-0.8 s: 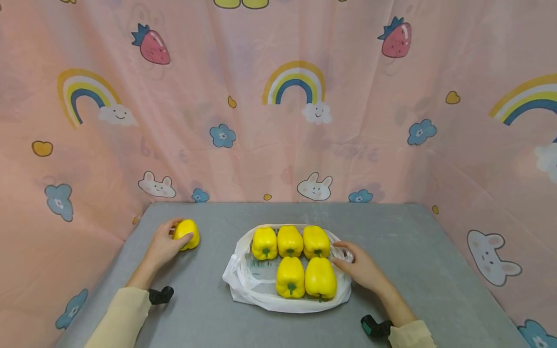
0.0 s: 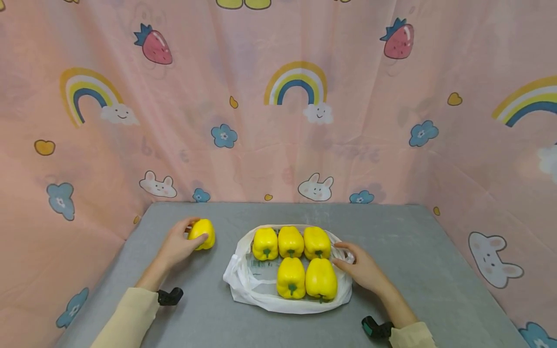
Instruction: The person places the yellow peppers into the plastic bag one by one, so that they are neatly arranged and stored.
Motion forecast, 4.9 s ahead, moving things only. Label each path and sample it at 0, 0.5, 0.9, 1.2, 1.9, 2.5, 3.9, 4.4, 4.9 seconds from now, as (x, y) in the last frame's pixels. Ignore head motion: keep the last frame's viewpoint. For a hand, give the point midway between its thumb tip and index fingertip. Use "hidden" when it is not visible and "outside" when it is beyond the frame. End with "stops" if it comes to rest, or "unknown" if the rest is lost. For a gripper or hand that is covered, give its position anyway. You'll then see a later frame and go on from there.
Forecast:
yellow bell pepper: (202, 234) (208, 234) (214, 234) (218, 233) (226, 236) (235, 238) (256, 264) (259, 271) (261, 273)
left hand: (212, 226) (219, 226) (224, 226) (228, 226) (237, 229) (248, 232) (269, 256) (272, 261) (274, 264)

